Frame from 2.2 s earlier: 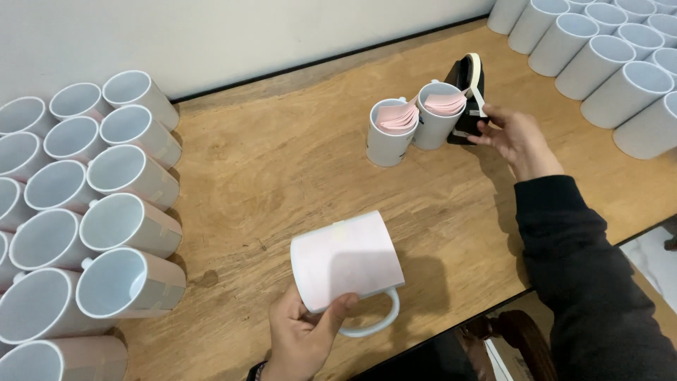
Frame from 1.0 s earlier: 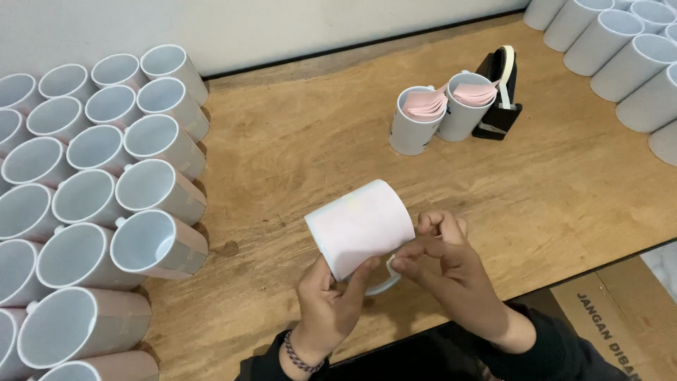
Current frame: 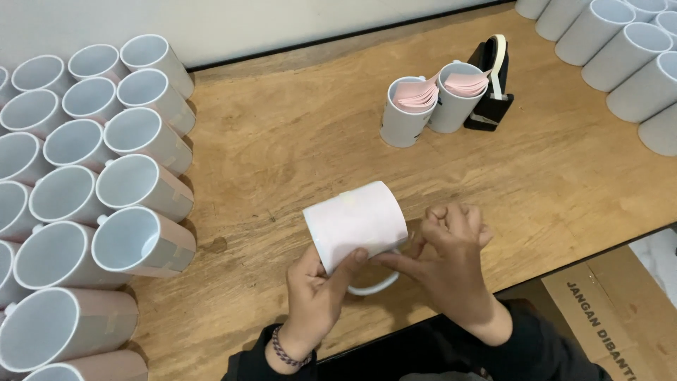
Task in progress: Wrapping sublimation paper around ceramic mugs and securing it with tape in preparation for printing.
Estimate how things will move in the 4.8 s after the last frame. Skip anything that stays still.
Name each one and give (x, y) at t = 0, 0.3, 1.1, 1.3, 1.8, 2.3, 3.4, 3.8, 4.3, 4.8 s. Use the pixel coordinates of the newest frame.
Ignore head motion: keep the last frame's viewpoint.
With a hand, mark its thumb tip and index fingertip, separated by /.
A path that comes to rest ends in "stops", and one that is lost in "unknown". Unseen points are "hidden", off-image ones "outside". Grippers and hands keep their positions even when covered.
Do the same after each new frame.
white mug wrapped in pink paper: (355, 225) (376, 234) (374, 256) (376, 259) (372, 256) (372, 260) (176, 315) (154, 311) (147, 307) (140, 302)
left hand: (360, 257)/(360, 238) (370, 263)/(372, 249) (389, 300)/(360, 291) (392, 303)/(360, 301) (385, 300)/(355, 288) (384, 305)/(345, 299) (198, 371)/(125, 377) (189, 357)/(126, 355) (167, 359)/(107, 351) (171, 341)/(124, 337)
right hand: (380, 258)/(420, 255) (391, 266)/(382, 254) (412, 307)/(421, 240) (415, 314)/(426, 240) (419, 307)/(427, 242) (421, 313)/(429, 249) outside/(170, 306) outside/(136, 309) (139, 366)/(153, 296) (144, 363)/(147, 288)

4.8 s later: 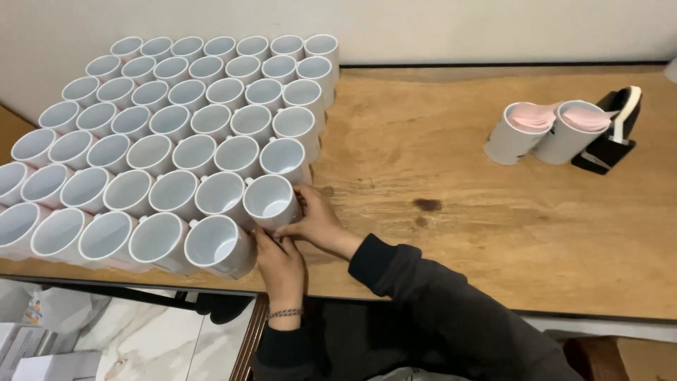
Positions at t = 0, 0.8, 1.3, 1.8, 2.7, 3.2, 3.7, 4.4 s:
plain white mug: outside outside outside outside (481, 185) (424, 188) (434, 195) (436, 196)
left hand: (284, 237)/(257, 221) (565, 229)/(562, 222) outside outside (490, 159)/(503, 177) (405, 171)/(422, 160) (414, 176)/(434, 164) (415, 178)/(436, 163)
right hand: (272, 236)/(286, 191) (627, 214)/(655, 198) outside outside (520, 201)/(535, 139) (531, 96)/(527, 104) stops

